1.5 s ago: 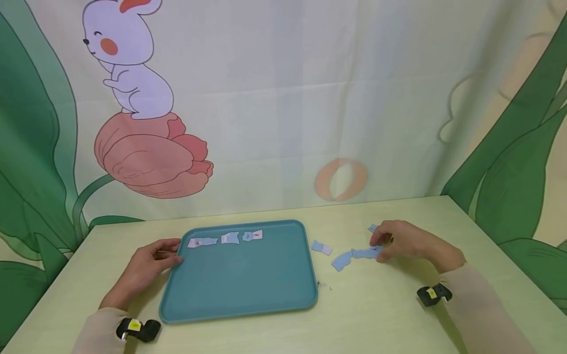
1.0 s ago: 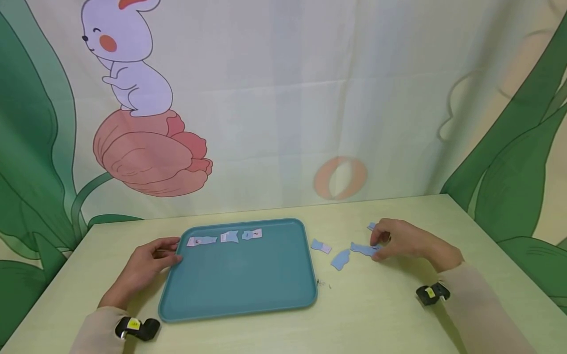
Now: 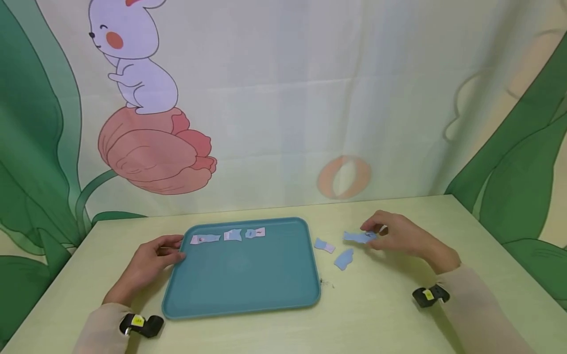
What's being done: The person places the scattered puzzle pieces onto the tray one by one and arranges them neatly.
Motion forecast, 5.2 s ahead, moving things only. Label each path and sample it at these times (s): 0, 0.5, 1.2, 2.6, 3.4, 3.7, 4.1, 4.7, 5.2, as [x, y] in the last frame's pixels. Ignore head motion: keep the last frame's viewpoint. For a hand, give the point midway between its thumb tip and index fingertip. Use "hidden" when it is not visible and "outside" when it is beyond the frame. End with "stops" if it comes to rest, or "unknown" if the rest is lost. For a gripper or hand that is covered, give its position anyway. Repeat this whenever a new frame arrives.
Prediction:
long blue puzzle piece: [359, 237] [333, 227] [293, 227] [285, 232] stops
right hand: [359, 234] [334, 225] [297, 224] [289, 229] [288, 228] [288, 228] [295, 225] [320, 221] [344, 215]

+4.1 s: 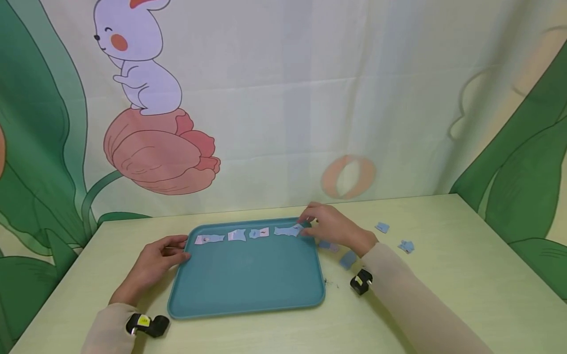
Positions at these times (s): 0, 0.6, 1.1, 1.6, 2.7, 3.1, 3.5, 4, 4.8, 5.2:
small square blue puzzle piece: [382, 227] [382, 227] [382, 227] [382, 227] [382, 227] [381, 227] [380, 229] [380, 228] [367, 223] [338, 224]
right hand: [299, 225] [323, 221] [347, 215] [362, 214] [376, 221] [373, 223] [373, 224] [372, 223] [359, 221] [334, 221]

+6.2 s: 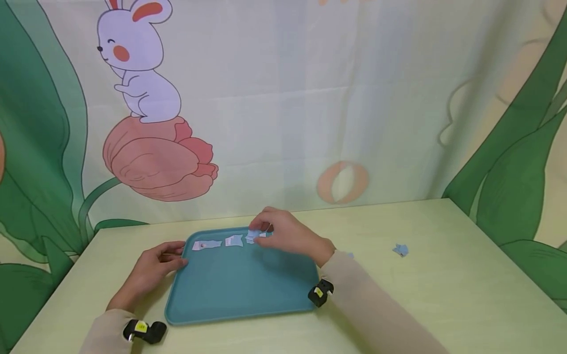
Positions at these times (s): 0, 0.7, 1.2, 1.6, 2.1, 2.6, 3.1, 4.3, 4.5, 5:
small square blue puzzle piece: [253, 234] [216, 239] [202, 247] [198, 252] [197, 255] [197, 259] stops
right hand: [255, 231] [219, 236] [208, 243] [203, 249] [203, 250] [205, 253] [205, 253] [218, 245] [234, 237] [289, 227]

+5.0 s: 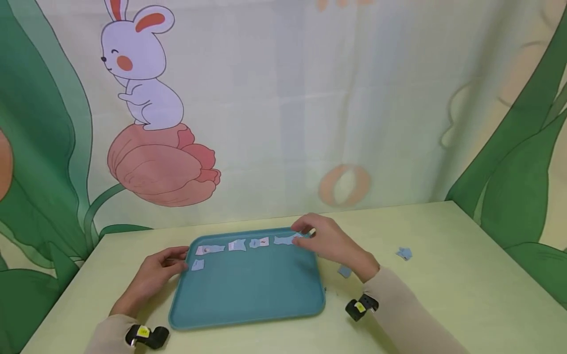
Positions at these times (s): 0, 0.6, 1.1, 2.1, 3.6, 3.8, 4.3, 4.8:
tapered blue puzzle piece: [345, 270] [345, 270] [345, 270] [348, 267] [330, 245] [318, 243] [284, 239] [257, 239]
right hand: [291, 231] [330, 239] [344, 251] [346, 260] [327, 242] [317, 240] [287, 237] [262, 236]

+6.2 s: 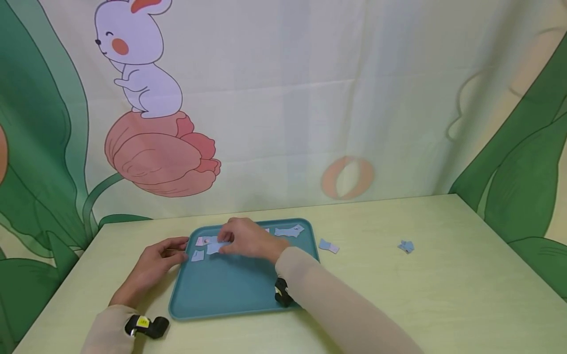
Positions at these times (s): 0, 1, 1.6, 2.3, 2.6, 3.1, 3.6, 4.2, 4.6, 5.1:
right hand: [225, 242] [227, 247] [231, 241] [275, 224] [292, 222] [313, 223] [320, 226] [325, 234] [327, 241] [329, 240]

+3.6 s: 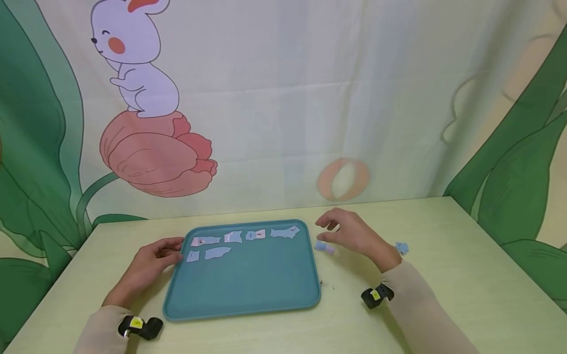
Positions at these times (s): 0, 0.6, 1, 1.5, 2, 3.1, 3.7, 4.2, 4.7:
blue and pink puzzle piece: [325, 247] [325, 247] [323, 248] [323, 248] [324, 246] [317, 237] [285, 227] [255, 234] [244, 243]
right hand: [315, 227] [321, 235] [323, 242] [325, 241] [326, 242] [319, 234] [289, 226] [263, 231] [251, 239]

